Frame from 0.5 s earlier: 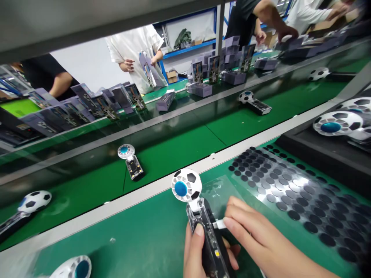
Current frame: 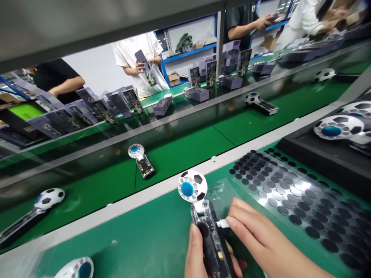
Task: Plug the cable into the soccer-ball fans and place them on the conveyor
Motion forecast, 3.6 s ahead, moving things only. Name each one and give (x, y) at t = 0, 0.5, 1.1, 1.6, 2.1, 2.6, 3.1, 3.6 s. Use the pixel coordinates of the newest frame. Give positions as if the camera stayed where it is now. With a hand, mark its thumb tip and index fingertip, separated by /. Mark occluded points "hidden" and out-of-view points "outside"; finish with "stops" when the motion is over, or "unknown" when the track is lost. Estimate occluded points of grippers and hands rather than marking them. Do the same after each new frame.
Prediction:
soccer-ball handheld fan: (204, 222) (204, 224) (145, 205) (190, 132) stops
soccer-ball handheld fan: (141, 161) (141, 161) (141, 161) (166, 150) (161, 171) (227, 277) (235, 263) (226, 250)
white charging cable: (223, 223) (224, 226) (247, 224) (235, 256) outside (252, 264) (225, 258) (220, 262)
left hand: (193, 221)/(226, 249) (197, 223)/(204, 216) (159, 198)/(162, 199) (171, 141)/(166, 140) (166, 166)/(170, 166) (195, 228)/(218, 229) (207, 237)/(211, 221) (202, 226)/(210, 218)
right hand: (228, 217)/(241, 243) (228, 219)/(237, 244) (247, 231)/(252, 231) unknown

